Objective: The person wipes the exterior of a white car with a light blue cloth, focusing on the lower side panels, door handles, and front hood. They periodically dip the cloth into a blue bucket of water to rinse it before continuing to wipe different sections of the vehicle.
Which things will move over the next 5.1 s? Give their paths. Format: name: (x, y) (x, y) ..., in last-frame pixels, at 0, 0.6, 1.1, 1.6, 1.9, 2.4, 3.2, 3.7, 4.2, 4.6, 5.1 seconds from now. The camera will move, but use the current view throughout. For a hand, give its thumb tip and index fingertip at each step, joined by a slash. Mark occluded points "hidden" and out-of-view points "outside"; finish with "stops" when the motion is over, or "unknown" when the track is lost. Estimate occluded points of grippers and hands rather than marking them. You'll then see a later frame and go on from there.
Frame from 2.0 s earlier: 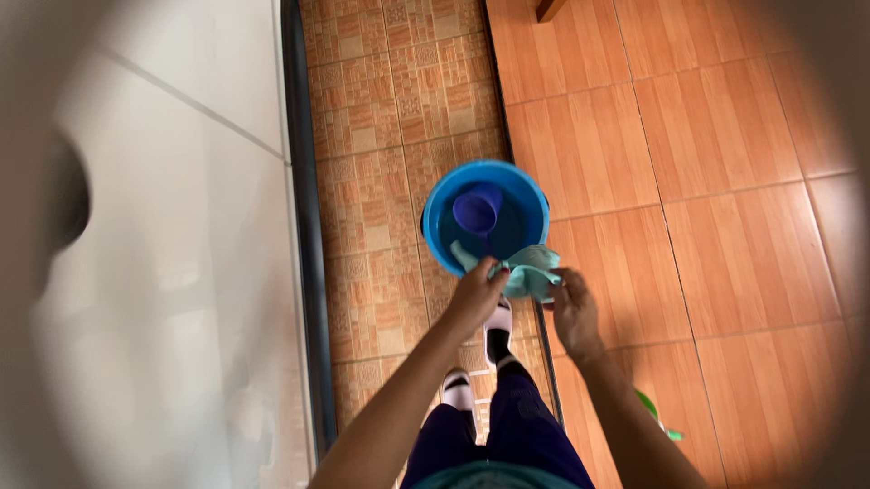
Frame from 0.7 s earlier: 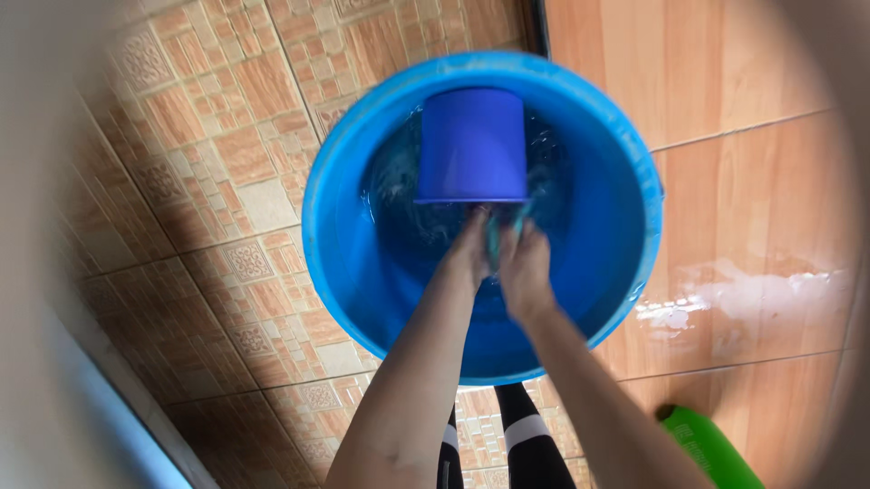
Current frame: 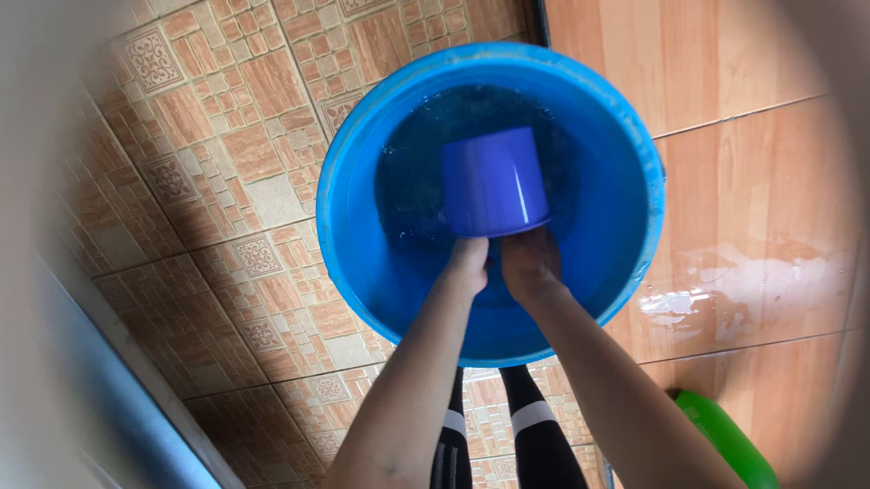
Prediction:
light blue cloth: (503, 236) (494, 255) (484, 232) (483, 271) (533, 233) (512, 196) (534, 245) (526, 211) (537, 240) (522, 256) (534, 256)
left hand: (487, 212)/(489, 216) (495, 238)/(506, 241) (453, 236)/(485, 228) (477, 230)/(489, 225) (496, 191)/(535, 207) (523, 237)/(528, 212) (515, 241)/(520, 219) (527, 266)/(523, 240) (515, 271)/(512, 264) (497, 269)/(508, 246) (500, 262)/(512, 231)
right hand: (509, 230)/(516, 215) (464, 278)/(472, 300) (489, 258)/(496, 239) (493, 282)/(470, 259) (560, 225)/(569, 183) (558, 294)/(558, 228) (541, 243)/(546, 205) (532, 281)/(535, 200) (548, 250)/(533, 200) (504, 280)/(521, 232) (522, 294)/(512, 236)

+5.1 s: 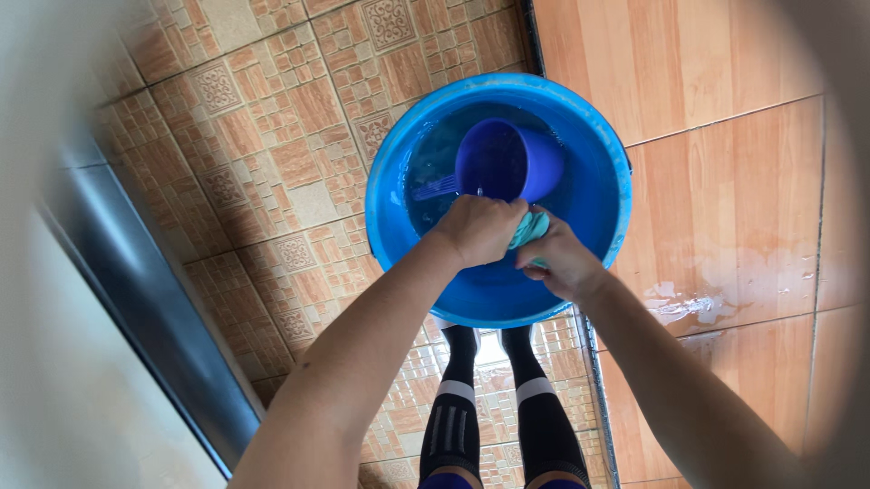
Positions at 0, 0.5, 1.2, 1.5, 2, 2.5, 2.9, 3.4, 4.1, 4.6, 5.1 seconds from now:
light blue cloth: (529, 230) (517, 204) (466, 405) outside outside outside outside outside outside outside outside
left hand: (503, 237)/(512, 212) (533, 241)/(505, 189) (385, 401)/(374, 358) outside outside outside outside outside outside outside outside
right hand: (520, 257)/(512, 215) (563, 203)/(553, 163) (588, 430)/(564, 373) unknown

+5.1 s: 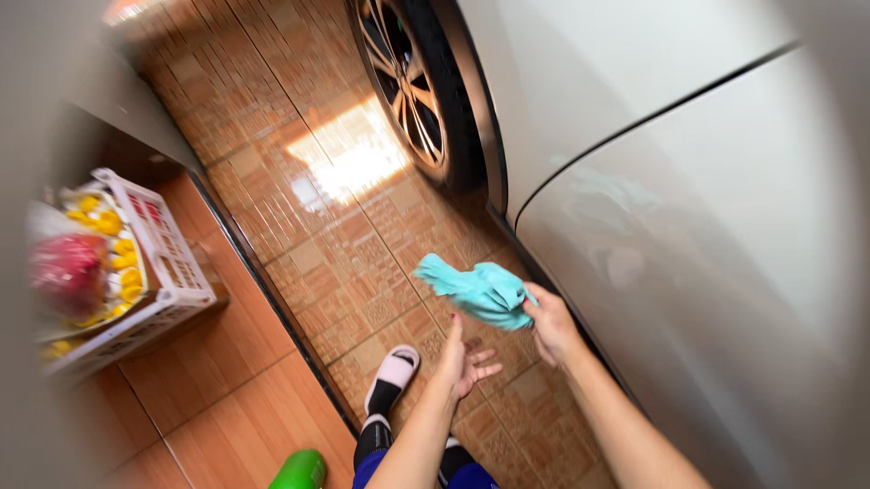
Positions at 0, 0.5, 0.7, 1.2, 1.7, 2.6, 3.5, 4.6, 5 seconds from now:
light blue cloth: (483, 292) (433, 200) (423, 35) outside outside outside outside outside outside
left hand: (461, 317)/(466, 322) (432, 179)/(448, 178) (414, 33)/(434, 40) outside outside outside outside outside outside
right hand: (519, 300)/(508, 289) (424, 233)/(434, 156) (432, 80)/(447, 20) outside outside outside outside outside outside

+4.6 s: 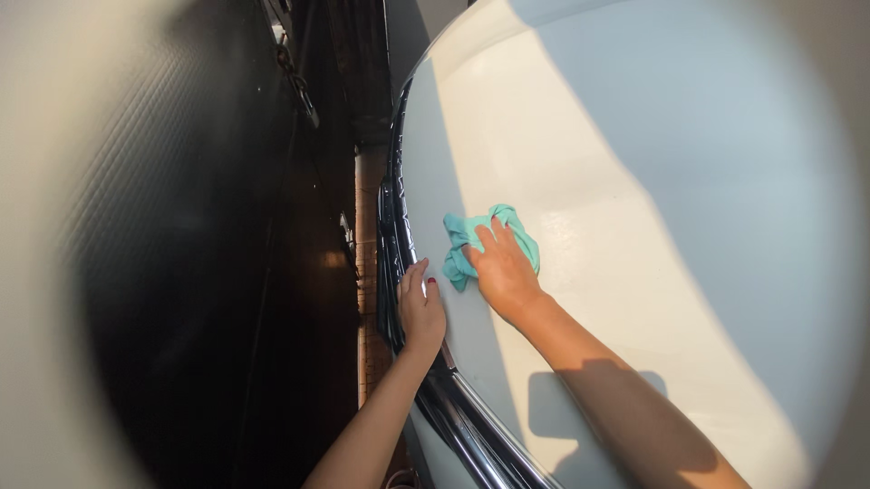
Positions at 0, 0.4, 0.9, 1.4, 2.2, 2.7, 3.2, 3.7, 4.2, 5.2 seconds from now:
light blue cloth: (487, 244) (765, 190) (572, 274) outside outside outside (674, 364) outside outside outside
left hand: (435, 282)/(431, 262) (558, 189)/(577, 170) (622, 154)/(646, 142) (735, 238)/(763, 235) (854, 230)/outside (816, 253)/(846, 252) (789, 312)/(827, 317) (799, 261)/(826, 255) (762, 196)/(790, 189) (805, 190)/(829, 184)
right hand: (486, 268)/(472, 252) (715, 218)/(729, 185) (606, 341)/(579, 282) outside outside outside (663, 409)/(662, 386) outside (815, 292)/(825, 264) outside

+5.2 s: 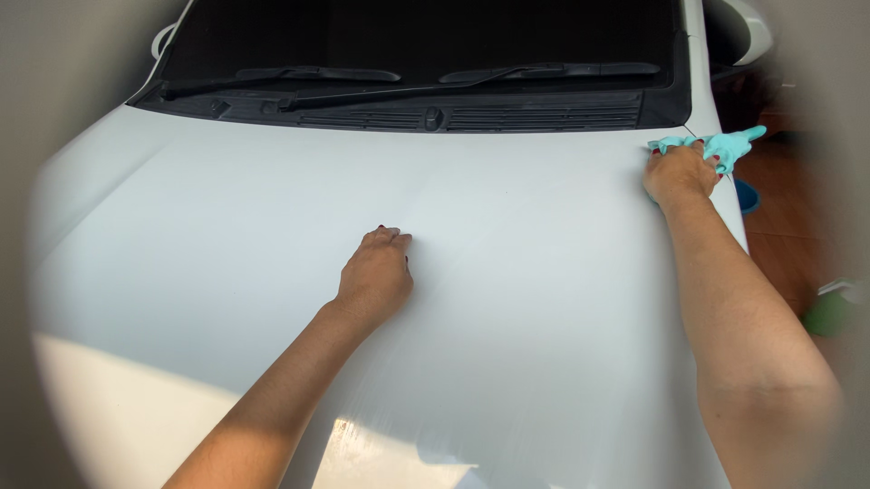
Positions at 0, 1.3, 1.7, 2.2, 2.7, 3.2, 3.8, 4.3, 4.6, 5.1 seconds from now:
light blue cloth: (710, 149) outside outside (558, 399) outside (593, 152) (395, 156) (472, 129) (285, 157) (350, 118)
left hand: (394, 263)/(401, 241) (247, 361)/(258, 328) (323, 394)/(389, 397) (545, 364)/(554, 356) (431, 375)/(418, 339) (364, 288)/(358, 259) (301, 261)/(300, 236) (256, 249)/(257, 227) (226, 254)/(227, 232) (177, 264)/(176, 244)
right hand: (653, 157)/(667, 157) outside (466, 445)/(399, 454) (577, 473)/(558, 371) outside (575, 178)/(602, 142) (390, 187)/(385, 170) (447, 145)/(466, 134) (305, 184)/(304, 168) (349, 152)/(346, 135)

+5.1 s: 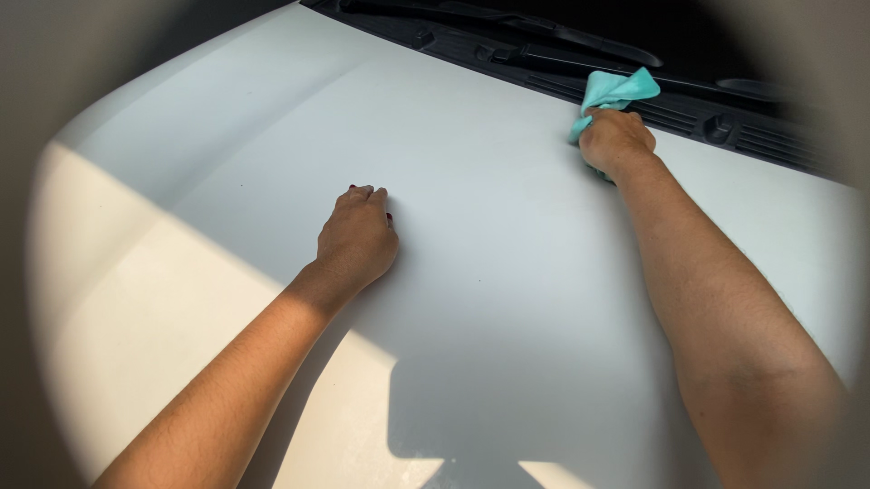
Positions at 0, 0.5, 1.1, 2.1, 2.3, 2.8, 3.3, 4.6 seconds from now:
light blue cloth: (612, 102) (412, 203) (258, 319) outside (399, 268) (283, 276) outside outside
left hand: (377, 218)/(374, 191) (309, 210)/(297, 184) (240, 357)/(236, 312) outside outside outside outside outside
right hand: (593, 143)/(587, 119) (453, 213)/(421, 192) (299, 386)/(275, 336) outside (438, 297)/(422, 235) (301, 351)/(289, 309) outside outside

